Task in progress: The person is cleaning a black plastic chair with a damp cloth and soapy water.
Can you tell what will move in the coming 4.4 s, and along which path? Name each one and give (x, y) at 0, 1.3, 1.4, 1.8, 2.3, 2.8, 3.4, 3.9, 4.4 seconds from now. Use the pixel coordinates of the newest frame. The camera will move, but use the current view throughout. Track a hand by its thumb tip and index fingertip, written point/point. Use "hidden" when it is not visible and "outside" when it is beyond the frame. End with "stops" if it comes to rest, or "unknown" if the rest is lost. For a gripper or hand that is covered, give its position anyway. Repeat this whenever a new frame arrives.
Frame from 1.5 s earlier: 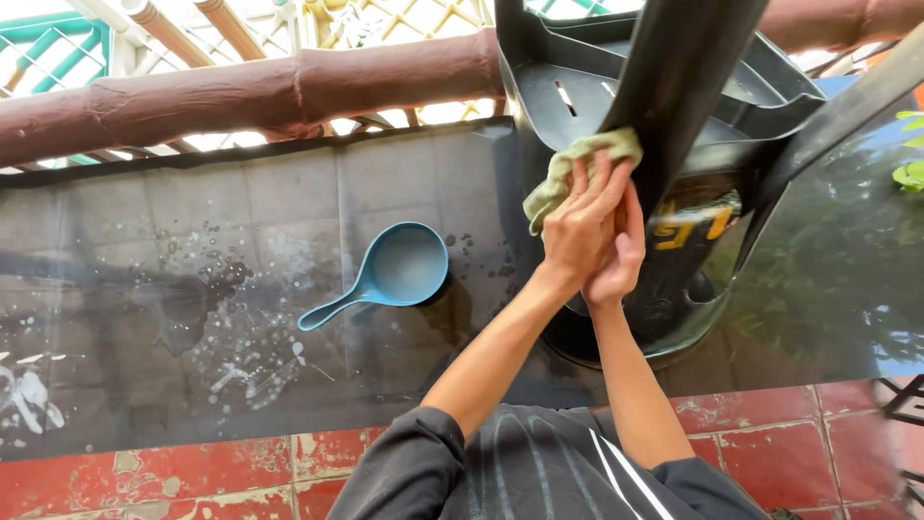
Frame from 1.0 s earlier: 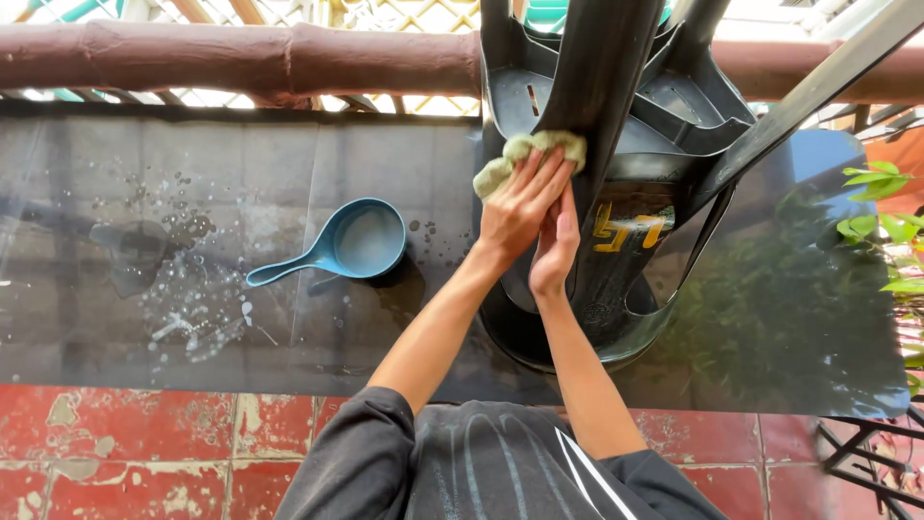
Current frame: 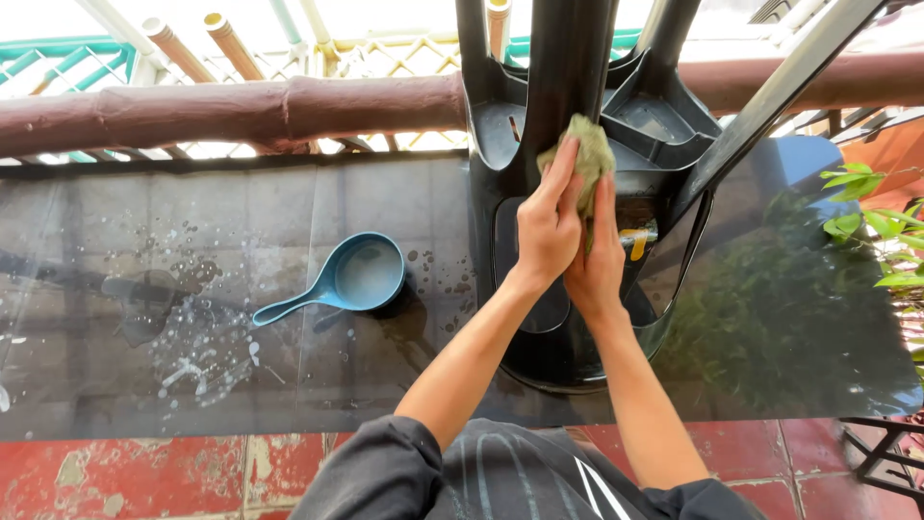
black plastic chair: (592, 188) (592, 188) (592, 188) (592, 188) (592, 188) (602, 152) (588, 189) (575, 176) (563, 178)
light green cloth: (582, 159) outside outside outside (579, 64) outside (555, 118) (484, 239) (447, 249)
left hand: (575, 176)/(571, 139) outside outside outside (569, 88)/(574, 38) outside (545, 141)/(558, 109) (462, 216)/(459, 203) (421, 226)/(423, 218)
right hand: (574, 227)/(601, 188) outside (604, 6)/outside outside (539, 147)/(574, 110) (499, 55)/outside (527, 197)/(558, 157) (514, 253)/(511, 241) (469, 210)/(472, 202)

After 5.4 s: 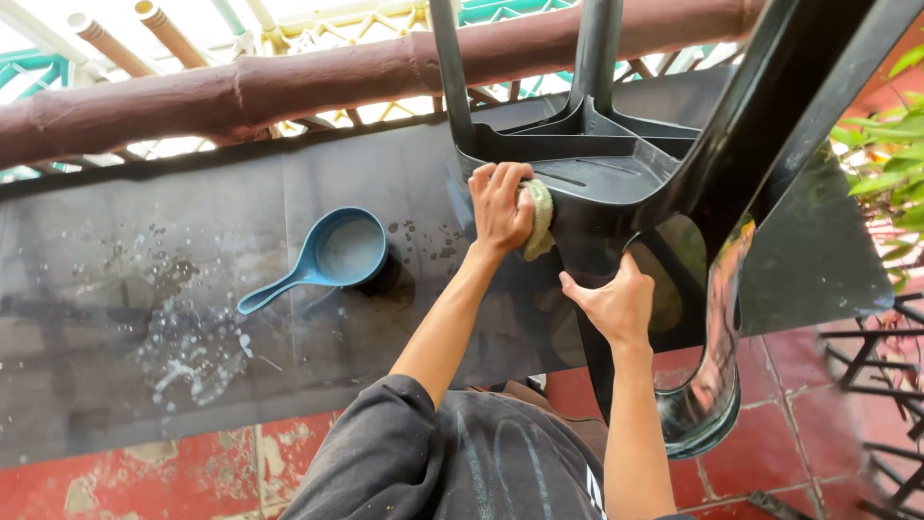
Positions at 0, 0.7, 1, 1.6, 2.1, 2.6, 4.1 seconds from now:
black plastic chair: (635, 209) (771, 177) (761, 186) (776, 214) (795, 211) (782, 215) (676, 161)
light green cloth: (536, 217) (729, 219) (761, 192) (816, 210) (732, 217) (735, 215) (552, 112)
left hand: (528, 192)/(530, 173) (727, 176)/(702, 176) (761, 140)/(728, 139) (821, 164)/(795, 165) (703, 192)/(722, 179) (774, 221)/(770, 178) (539, 59)/(531, 17)
right hand: (564, 275)/(607, 256) (782, 225)/(769, 172) (814, 204)/(795, 145) (823, 216)/(818, 193) (837, 221)/(829, 198) (841, 221)/(824, 196) (665, 170)/(649, 173)

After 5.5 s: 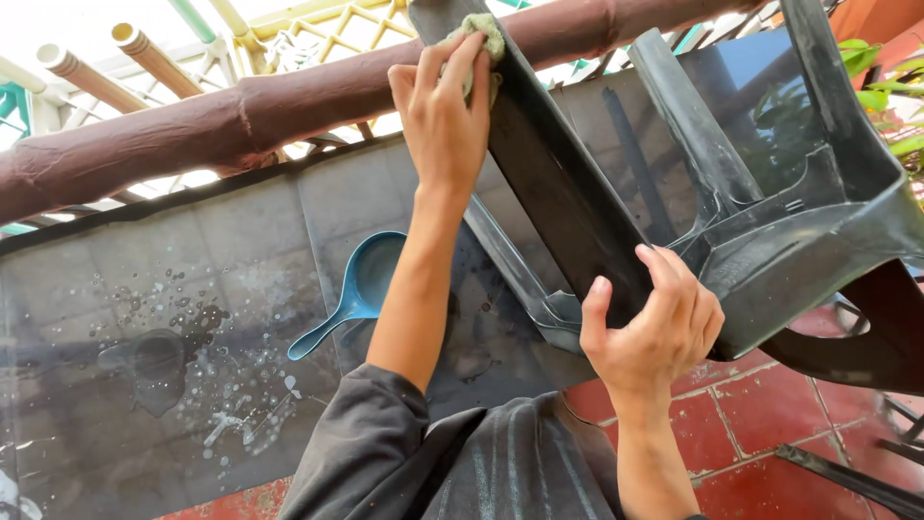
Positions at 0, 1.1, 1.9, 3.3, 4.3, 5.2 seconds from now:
black plastic chair: (707, 246) (728, 248) (755, 262) (690, 237) (693, 226) (746, 241)
light green cloth: (476, 51) (605, 292) (626, 307) (533, 283) (516, 295) (636, 313)
left hand: (488, 60)/(488, 37) (639, 321)/(649, 307) (689, 301)/(689, 286) (529, 289)/(523, 275) (560, 321)/(535, 290) (698, 362)/(695, 303)
right hand: (606, 275)/(646, 248) (717, 347)/(712, 289) (702, 347)/(700, 319) (607, 331)/(652, 303) (565, 326)/(624, 278) (792, 300)/(753, 319)

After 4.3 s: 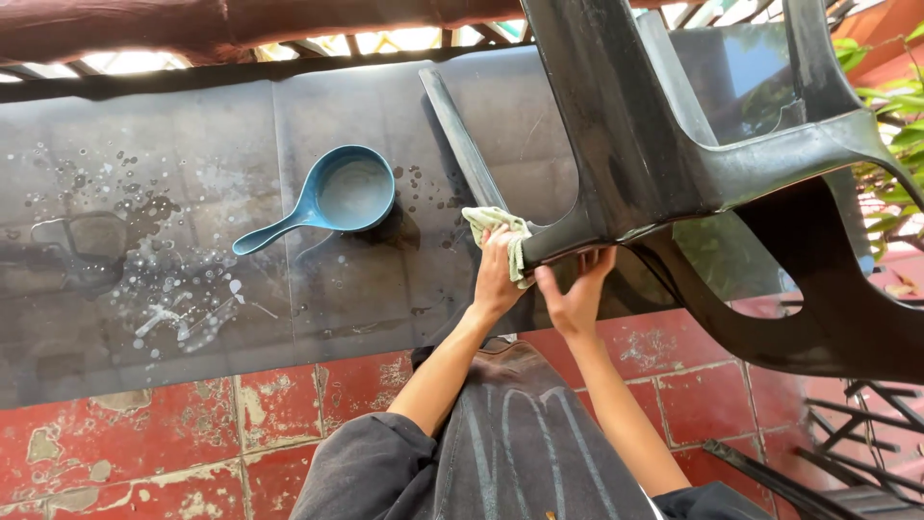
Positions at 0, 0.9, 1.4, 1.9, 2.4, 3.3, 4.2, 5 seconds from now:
black plastic chair: (693, 188) (742, 208) (846, 218) (842, 216) (880, 220) (820, 232) (769, 204) (768, 205)
light green cloth: (500, 235) (618, 249) (742, 198) (725, 195) (752, 242) (736, 303) outside (663, 44)
left hand: (537, 270)/(519, 233) (668, 308)/(680, 244) (770, 357)/(820, 240) (671, 238)/(747, 213) (750, 346)/(762, 286) (668, 327)/(758, 301) outside (625, 104)/outside
right hand: (542, 270)/(611, 232) (772, 271)/(728, 290) (813, 297)/(864, 199) (872, 268)/(812, 202) outside/(812, 225) outside/(905, 283) (638, 234)/(737, 211) (636, 217)/(762, 168)

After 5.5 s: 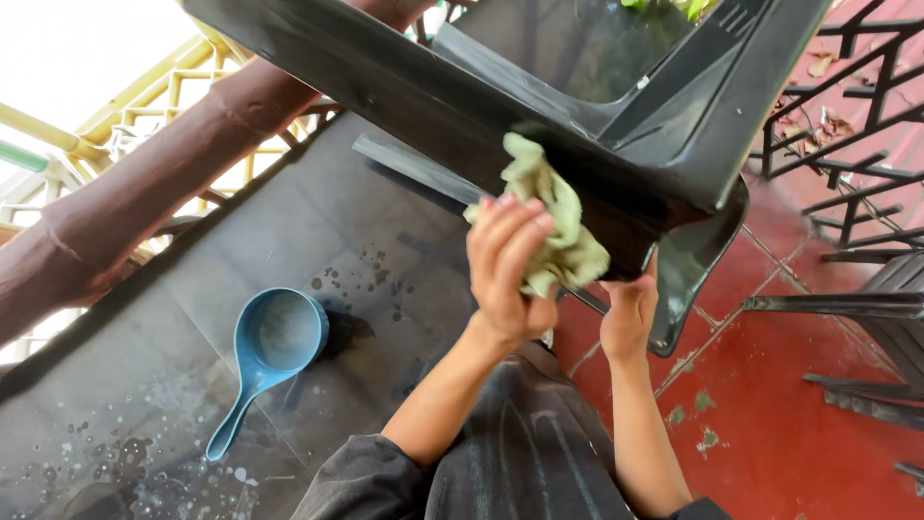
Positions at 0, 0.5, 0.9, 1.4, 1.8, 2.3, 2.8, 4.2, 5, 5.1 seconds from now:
black plastic chair: (621, 159) (750, 192) (724, 202) (687, 217) (684, 201) (597, 173) (568, 178) (446, 165) (451, 186) (451, 186)
light green cloth: (549, 224) (615, 266) (618, 253) (572, 279) (546, 317) (598, 269) (580, 257) (465, 252) (490, 263) (493, 264)
left hand: (551, 266)/(542, 217) (655, 287)/(630, 250) (632, 274)/(613, 255) (549, 280)/(557, 265) (566, 309)/(550, 310) (598, 253)/(573, 254) (571, 235)/(558, 249) (453, 232)/(443, 244) (482, 268)/(469, 267) (487, 270)/(474, 266)
right hand: (646, 275)/(636, 232) (751, 256)/(681, 231) (737, 230)/(662, 198) (670, 267)/(636, 209) (597, 270)/(564, 226) (613, 231)/(611, 228) (586, 202)/(616, 213) (471, 209)/(488, 215) (519, 254)/(508, 230) (512, 279)/(496, 255)

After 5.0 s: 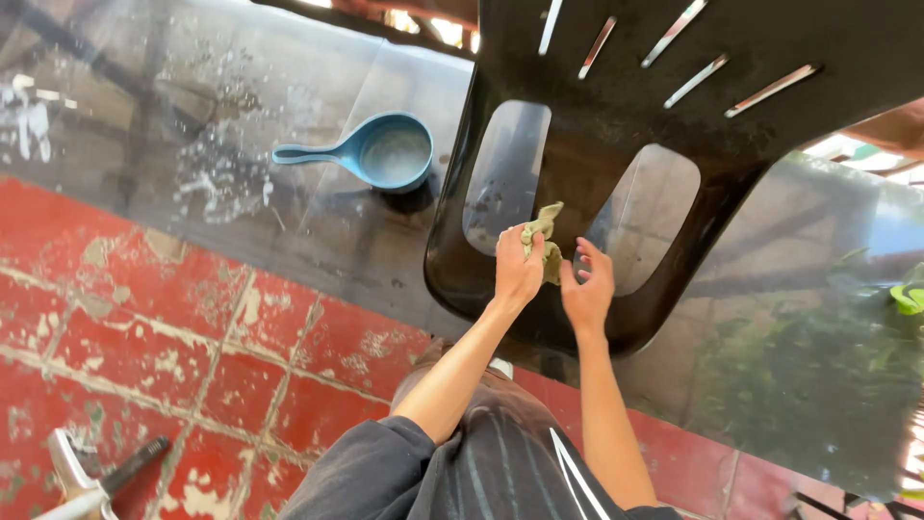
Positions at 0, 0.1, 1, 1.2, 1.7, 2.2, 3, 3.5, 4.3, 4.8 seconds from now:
light green cloth: (544, 238) (545, 242) (476, 253) (482, 272) (541, 278) (588, 180) (575, 273) (584, 198) (628, 204) (643, 208)
left hand: (536, 233)/(529, 223) (537, 237)/(533, 227) (455, 267)/(466, 231) (467, 286)/(481, 247) (538, 268)/(528, 252) (578, 185)/(560, 154) (570, 292)/(584, 252) (565, 220)/(570, 193) (600, 231)/(619, 193) (615, 225)/(641, 193)
right hand: (566, 262)/(582, 240) (541, 267)/(554, 240) (482, 265)/(497, 252) (478, 306)/(498, 268) (550, 294)/(560, 284) (605, 197)/(629, 172) (574, 324)/(595, 279) (597, 229)/(592, 196) (631, 252)/(629, 218) (648, 249)/(652, 215)

